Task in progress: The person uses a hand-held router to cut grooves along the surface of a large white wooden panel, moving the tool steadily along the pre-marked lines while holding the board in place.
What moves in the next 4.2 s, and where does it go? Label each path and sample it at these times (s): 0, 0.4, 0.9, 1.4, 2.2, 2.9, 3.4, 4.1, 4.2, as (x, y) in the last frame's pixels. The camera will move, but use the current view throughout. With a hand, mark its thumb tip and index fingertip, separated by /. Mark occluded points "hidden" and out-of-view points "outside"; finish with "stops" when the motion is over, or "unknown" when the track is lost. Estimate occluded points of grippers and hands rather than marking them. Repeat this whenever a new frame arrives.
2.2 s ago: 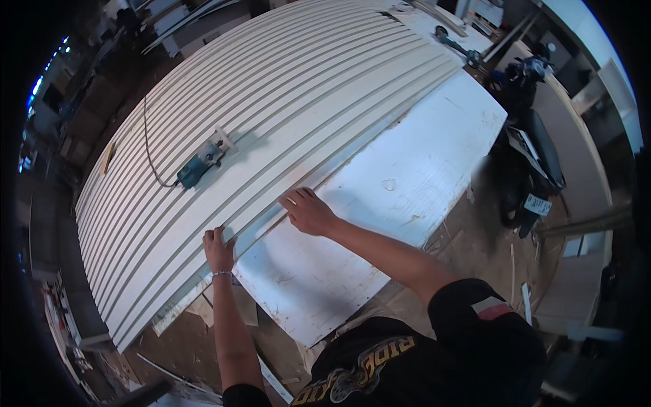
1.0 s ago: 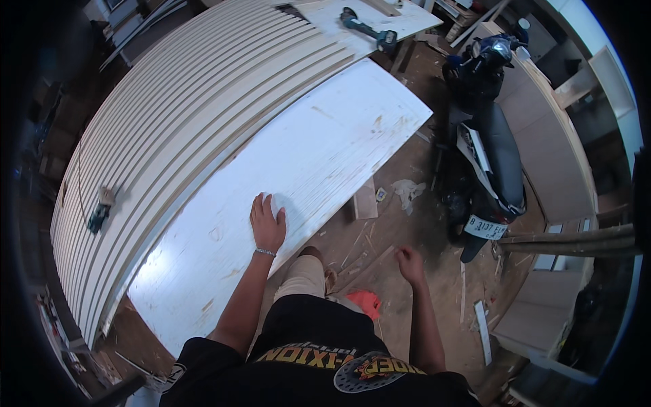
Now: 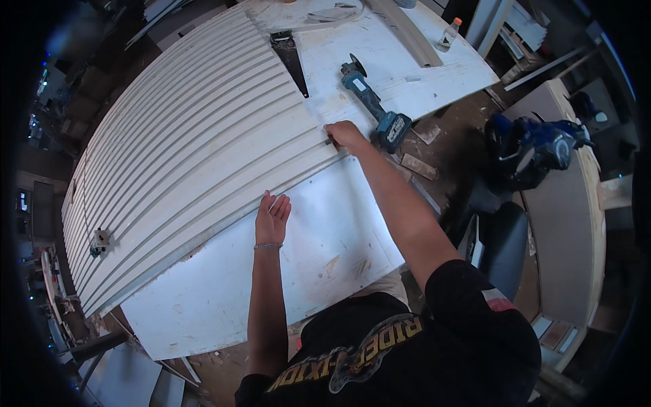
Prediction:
large white grooved panel: (198, 148) (189, 136) (194, 150) (186, 169) (173, 183) (178, 195) (190, 208) (205, 230) (206, 233)
left hand: (266, 193)/(274, 197) (258, 187)/(266, 191) (255, 185)/(266, 189) (265, 221)/(271, 223) (201, 292)/(212, 280) (200, 296)/(218, 292) (207, 323)/(222, 315) (230, 343)/(247, 334) (231, 344)/(249, 336)
right hand: (323, 126)/(327, 137) (293, 125)/(304, 131) (296, 125)/(308, 128) (307, 151)/(321, 156) (322, 197)/(334, 202) (325, 221)/(334, 223) (337, 267)/(349, 269) (371, 287)/(374, 285) (372, 287)/(374, 285)

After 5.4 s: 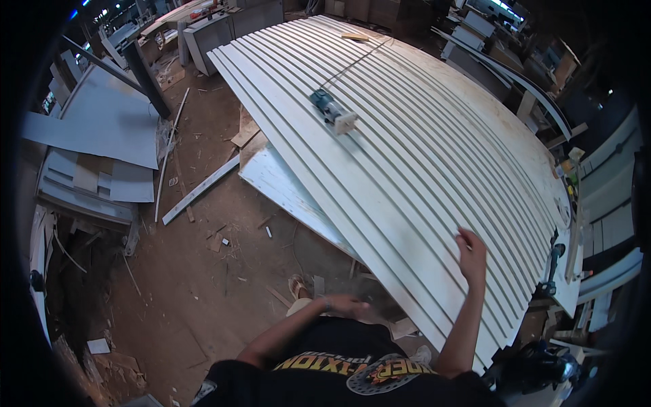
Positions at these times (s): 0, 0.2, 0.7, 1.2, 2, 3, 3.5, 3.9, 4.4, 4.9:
teal hand-held router: (331, 109) (331, 109) (336, 117) (335, 77) (235, 55) (253, 26) (213, 44) (213, 39) (221, 57) (220, 61)
black power cord: (356, 62) (356, 62) (356, 62) (356, 62) (318, 69) hidden (196, 99) (227, 52) (220, 45) (220, 45)
left hand: (366, 304)/(360, 307) (253, 248)/(258, 260) (191, 185)/(195, 194) (217, 117)/(217, 127) (302, 7)/(306, 11) unknown
right hand: (462, 240)/(461, 232) (362, 138)/(365, 137) (326, 121)/(340, 126) (323, 80)/(339, 83) (226, 61)/(245, 56) (256, 36)/(266, 31) (218, 51)/(229, 53) (217, 53)/(225, 41) (219, 63)/(231, 53) (217, 62)/(229, 55)

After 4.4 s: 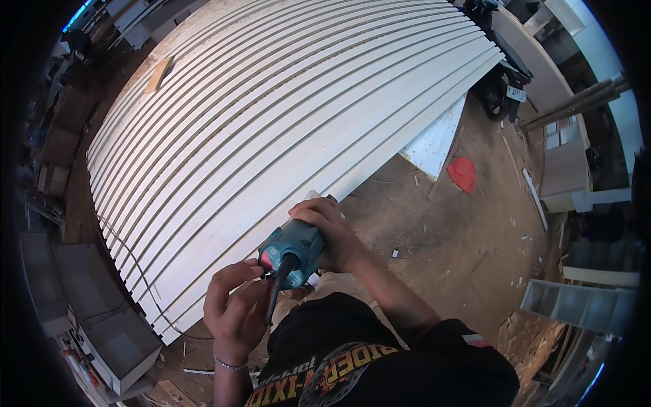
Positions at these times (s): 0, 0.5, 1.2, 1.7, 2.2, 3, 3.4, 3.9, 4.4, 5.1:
teal hand-held router: (295, 247) (304, 249) (447, 41) (390, 16) (429, 6) (450, 18) (462, 20) (458, 26) (392, 21) (83, 305)
black power cord: (163, 315) (160, 318) (265, 113) (266, 89) (256, 153) (268, 162) (270, 117) (281, 199) (287, 183) (198, 193)
left hand: (270, 286)/(260, 287) (261, 310)/(240, 284) (173, 169)/(174, 173) (229, 113)/(221, 109) (105, 252)/(110, 242) (229, 72)/(231, 63) outside (268, 154)/(266, 148) (233, 339)/(222, 337) (136, 400)/(133, 396)
right hand: (295, 257)/(292, 217) (300, 261)/(308, 215) (424, 40)/(435, 32) (383, 15)/(389, 9) (410, 18)/(412, 9) (435, 21)/(442, 9) (446, 23)/(450, 14) (443, 30)/(449, 16) (355, 18)/outside (71, 283)/(58, 259)

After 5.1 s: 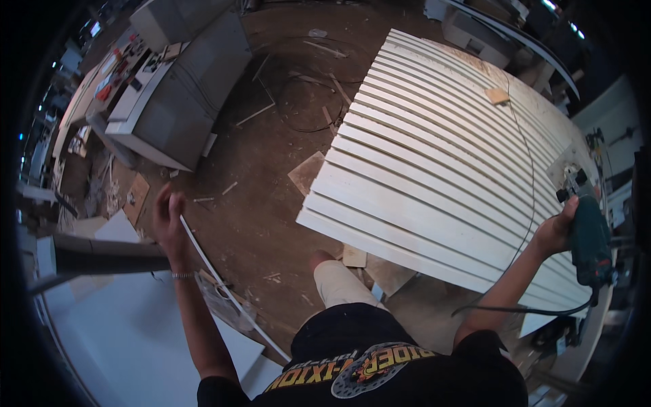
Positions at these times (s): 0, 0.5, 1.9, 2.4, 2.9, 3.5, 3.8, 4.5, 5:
teal hand-held router: (587, 232) (502, 161) outside outside outside outside outside outside outside
black power cord: (529, 224) (497, 88) (441, 90) (445, 92) (448, 93) (447, 104) (448, 104) (446, 94) (443, 79)
left hand: (173, 198)/(171, 187) (306, 42)/(310, 47) (392, 44)/(394, 46) (393, 48)/(394, 49) (394, 48)/(395, 48) (391, 46)/(393, 48) (392, 45)/(393, 46) (394, 53)/(394, 54) (395, 51)/(397, 50)
right hand: (576, 194)/(592, 191) (490, 133)/(523, 145) (502, 5)/outside (506, 4)/outside (514, 5)/outside (524, 8)/outside (520, 6)/outside outside outside

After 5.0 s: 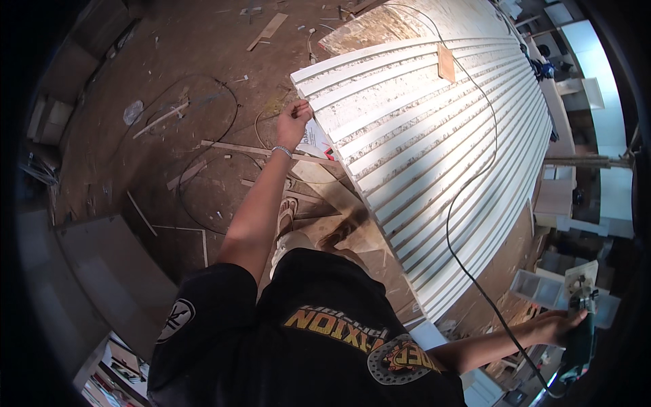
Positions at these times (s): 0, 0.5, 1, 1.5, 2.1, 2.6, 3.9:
teal hand-held router: (579, 331) (562, 347) (537, 358) (549, 320) (572, 233) (563, 141) (526, 98)
black power cord: (470, 181) (455, 253) (488, 285) (518, 294) (481, 240) (507, 166) hidden
left hand: (310, 109)/(308, 102) (295, 112)/(296, 92) (455, 254)/(465, 250) (457, 229)/(456, 216) (493, 192)/(486, 185) (508, 151)/(505, 143) unknown
right hand: (586, 311)/(589, 315) (566, 332)/(572, 338) (541, 341)/(548, 350) (548, 308)/(556, 312) (566, 225)/(573, 221) (557, 142)/(559, 137) (525, 97)/(525, 92)

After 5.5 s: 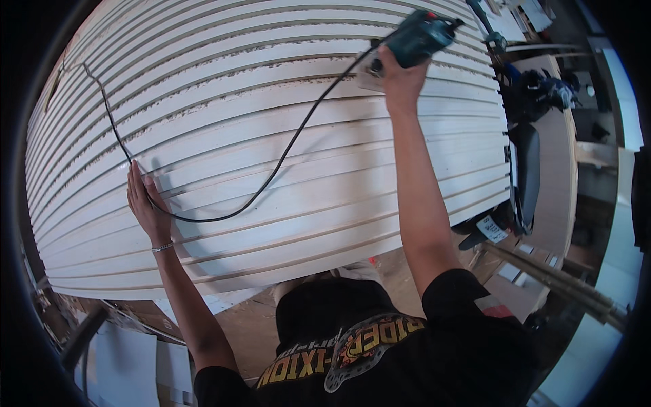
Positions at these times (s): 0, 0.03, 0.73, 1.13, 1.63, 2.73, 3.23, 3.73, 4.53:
teal hand-held router: (412, 44) (418, 45) (472, 59) (494, 68) (517, 78) (524, 81) (520, 75) (525, 83) (519, 74)
black power cord: (209, 220) (209, 219) (300, 190) (340, 168) (356, 139) (353, 119) stops
left hand: (147, 178)/(135, 162) (148, 178)/(135, 162) (240, 126)/(221, 110) (290, 97)/(271, 79) (316, 77)/(301, 61) (320, 73)/(300, 62) (319, 72)/(299, 62) unknown
right hand: (380, 48)/(408, 38) (386, 48)/(413, 40) (448, 58)/(471, 54) (474, 64)/(493, 63) (500, 71)/(517, 76) (510, 74)/(524, 77) (508, 69)/(520, 70) (511, 77)/(524, 78) (509, 67)/(518, 69)

